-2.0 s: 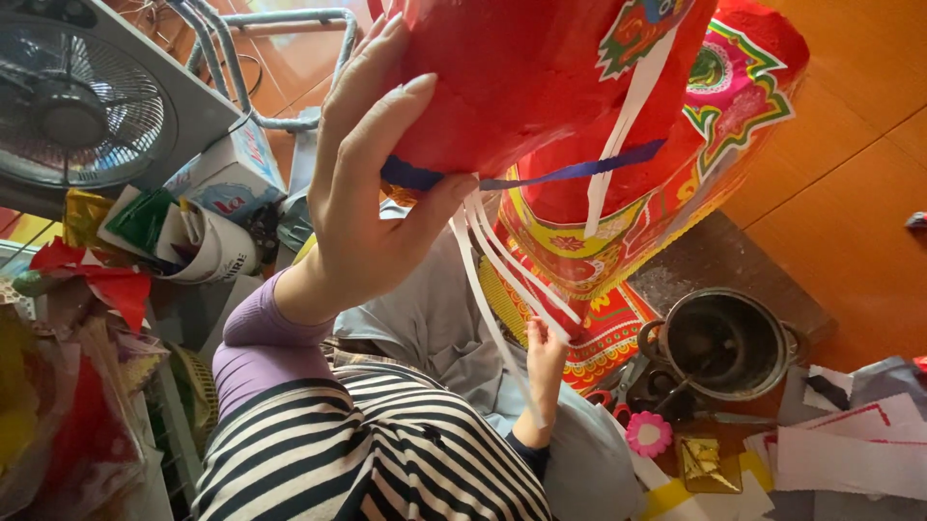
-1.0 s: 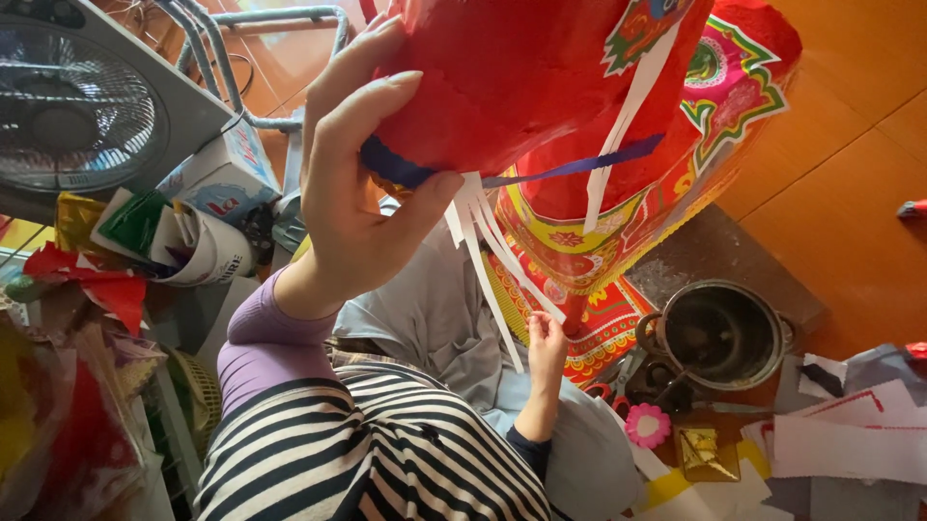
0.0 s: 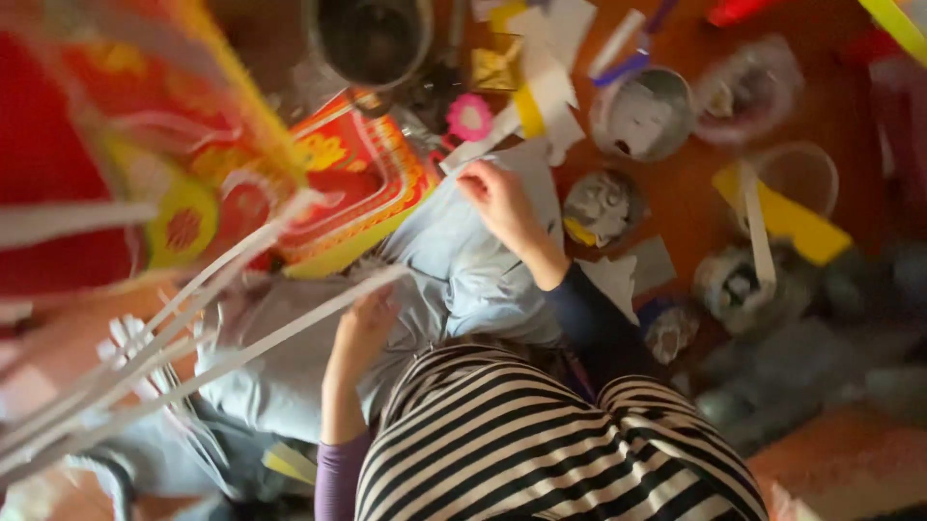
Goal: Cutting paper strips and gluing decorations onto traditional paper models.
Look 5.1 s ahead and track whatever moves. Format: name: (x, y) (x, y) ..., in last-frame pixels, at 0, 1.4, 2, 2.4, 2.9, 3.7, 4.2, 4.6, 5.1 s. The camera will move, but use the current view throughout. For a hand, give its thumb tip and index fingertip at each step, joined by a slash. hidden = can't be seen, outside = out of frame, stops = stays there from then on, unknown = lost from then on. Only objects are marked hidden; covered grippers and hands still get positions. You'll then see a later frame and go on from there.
black-and-white paper eye: hidden hidden hidden hidden (316, 269) (333, 285) (345, 280) outside outside
black-and-white paper eye: hidden hidden hidden hidden (321, 281) (350, 243) (358, 268) (517, 88) (114, 196)
left hand: (392, 306)/(390, 290) (407, 295)/(405, 288) (431, 269)/(437, 257) (364, 262)/(367, 266) (327, 274)/(328, 265) (337, 282)/(336, 273) (350, 282)/(341, 271) outside outside
right hand: (460, 182)/(465, 177) (590, 152)/(591, 151) (485, 202)/(484, 200) (378, 267)/(373, 257) (336, 293)/(333, 284) (361, 251)/(354, 249) (364, 269)/(348, 248) (517, 96)/(520, 94) (106, 179)/(116, 170)

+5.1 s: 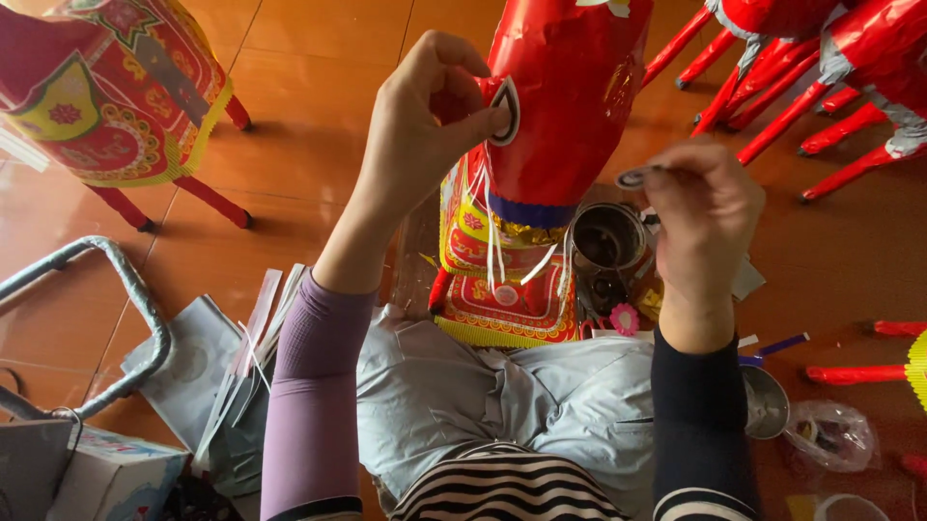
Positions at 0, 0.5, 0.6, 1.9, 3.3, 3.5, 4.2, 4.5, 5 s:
black-and-white paper eye: (504, 113) (502, 109) (502, 108) (491, 103) (488, 100) (487, 100) (487, 100) hidden hidden
black-and-white paper eye: (637, 178) (610, 125) (610, 124) (594, 120) (596, 109) (595, 114) (595, 114) (595, 114) hidden
left hand: (502, 113)/(483, 77) (501, 115)/(486, 104) (501, 114)/(487, 101) (474, 135)/(498, 90) (464, 194)/(495, 127) (464, 183)/(488, 128) (452, 183)/(473, 157) (463, 282)/(471, 269) (518, 356)/(533, 341)
right hand: (655, 172)/(663, 171) (627, 124)/(654, 115) (625, 123)/(649, 116) (599, 133)/(616, 93) (599, 170)/(600, 126) (595, 171)/(594, 127) (633, 183)/(632, 152) (719, 290)/(730, 295) (762, 504)/(763, 502)

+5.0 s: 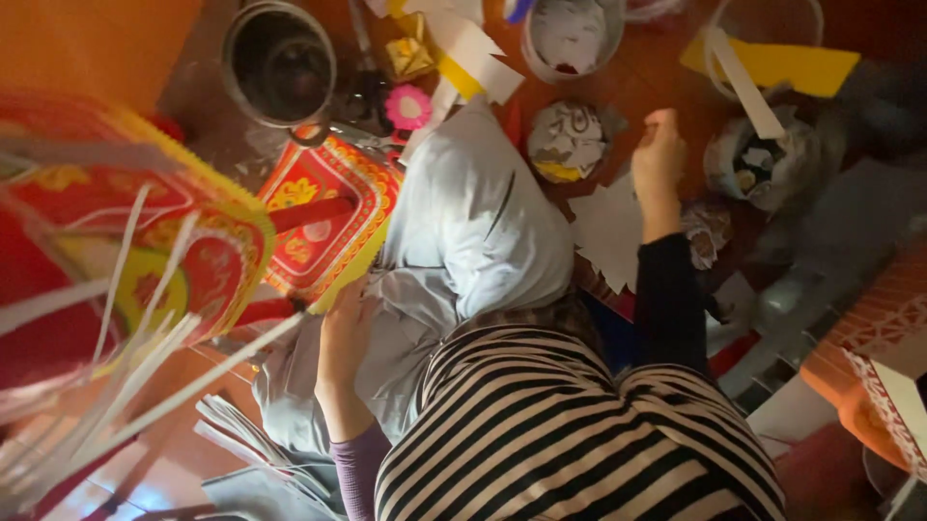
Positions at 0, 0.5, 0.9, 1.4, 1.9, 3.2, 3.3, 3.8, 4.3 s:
wide white paper strip: (427, 123) (427, 123) (427, 123) (438, 115) (422, 123) (295, 354) (287, 381) (285, 347) (306, 335)
left hand: (372, 302)/(365, 275) (388, 292)/(381, 268) (371, 293)/(369, 265) (360, 305)/(358, 284) (354, 324)/(343, 303) (326, 334)/(327, 320) (297, 361)/(302, 348) (279, 344)/(284, 319) (296, 334)/(300, 312)
right hand: (651, 124)/(651, 120) (604, 119)/(610, 111) (580, 109)/(583, 106) (468, 86)/(455, 78) (439, 78)/(441, 78) (367, 291)/(354, 289) (365, 231)/(362, 229) (386, 122)/(370, 99) (373, 113)/(356, 93)

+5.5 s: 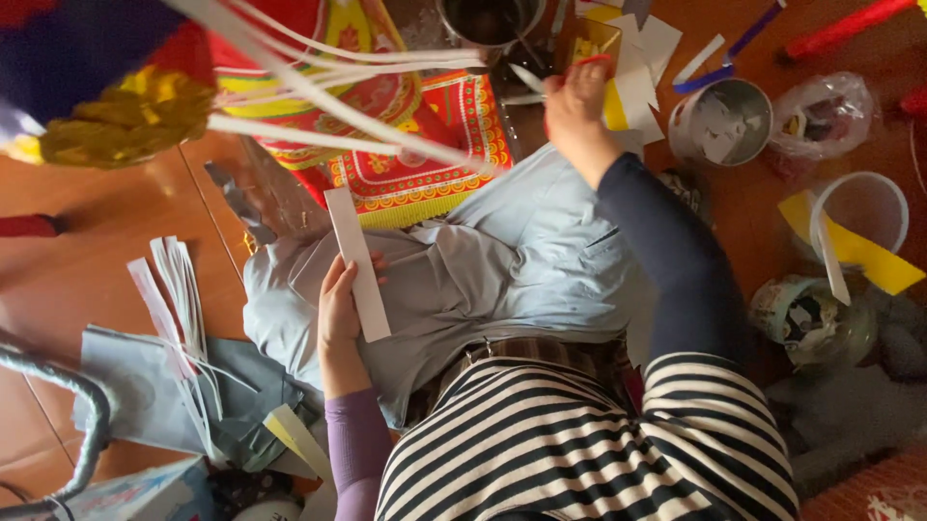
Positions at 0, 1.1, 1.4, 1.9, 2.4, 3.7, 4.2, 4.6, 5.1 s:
wide white paper strip: (356, 265) (373, 302) (385, 306) (392, 306) (395, 307) (364, 339) (406, 310) (403, 318) (419, 351)
red-handled scissors: (565, 80) (443, 322) (446, 325) (449, 326) (448, 326) (479, 293) (550, 267) (549, 239) (549, 239)
left hand: (352, 263)/(362, 247) (365, 314)/(388, 320) (378, 314)/(400, 322) (387, 316)/(408, 323) (390, 318)/(410, 326) (364, 308)/(376, 316) (414, 286)/(425, 294) (417, 294)/(426, 305) (433, 329)/(440, 332)
right hand: (551, 100)/(560, 83) (452, 335)/(442, 325) (452, 322)/(444, 325) (452, 342)/(443, 325) (452, 343)/(450, 332) (479, 307)/(476, 297) (555, 267)/(568, 247) (627, 211)/(637, 216) (834, 142)/(842, 133)

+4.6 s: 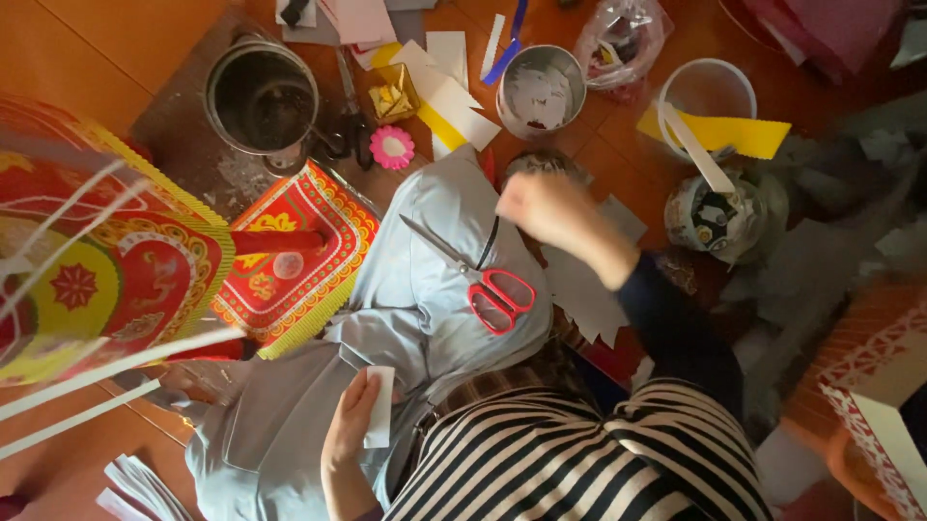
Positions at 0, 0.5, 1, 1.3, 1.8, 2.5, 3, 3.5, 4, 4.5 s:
wide white paper strip: (378, 407) (411, 425) (269, 477) (269, 489) (365, 405) (353, 409) (362, 390) (375, 385) (370, 357) (367, 363)
clear plastic bag of decorations: (621, 43) (642, 18) (349, 260) (327, 369) (337, 375) (332, 362) stops
left hand: (378, 377)/(393, 381) (412, 398)/(422, 395) (236, 472)/(261, 454) (237, 494)/(256, 467) (393, 414)/(394, 407) (340, 399)/(359, 383) (348, 382)/(373, 375) (370, 382)/(389, 367) (366, 390)/(374, 362) (363, 378)/(373, 362)
right hand: (505, 203)/(519, 199) (646, 35)/(649, 22) (402, 270)/(397, 272) (381, 354)/(361, 348) (345, 349)/(311, 337) (353, 376)/(337, 368) (404, 317)/(391, 311) (363, 355)/(363, 348) (364, 317)/(371, 311) (355, 327)/(358, 319)

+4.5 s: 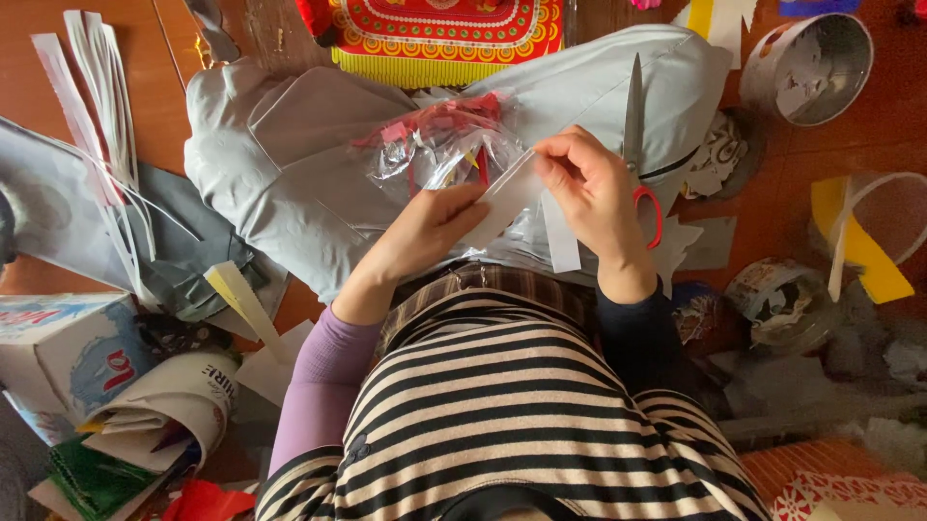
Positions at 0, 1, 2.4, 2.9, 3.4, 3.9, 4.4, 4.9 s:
wide white paper strip: (503, 200) (494, 182) (408, 151) (329, 119) (379, 132) (385, 133) (392, 143) (400, 169)
red-handled scissors: (633, 162) (638, 184) (453, 158) (446, 226) (411, 236) (428, 223) stops
left hand: (485, 208)/(497, 201) (476, 192)/(490, 179) (412, 183)/(421, 173) (360, 148)/(368, 159) (396, 158)/(404, 168) (401, 161)/(409, 168) (414, 160)/(422, 148) (424, 171)/(434, 163)
right hand: (537, 160)/(541, 154) (625, 213)/(662, 154) (456, 190)/(471, 142) (482, 227)/(465, 213) (437, 254)/(437, 214) (450, 234)/(449, 222) (444, 236)/(440, 215) (450, 231)/(445, 199)

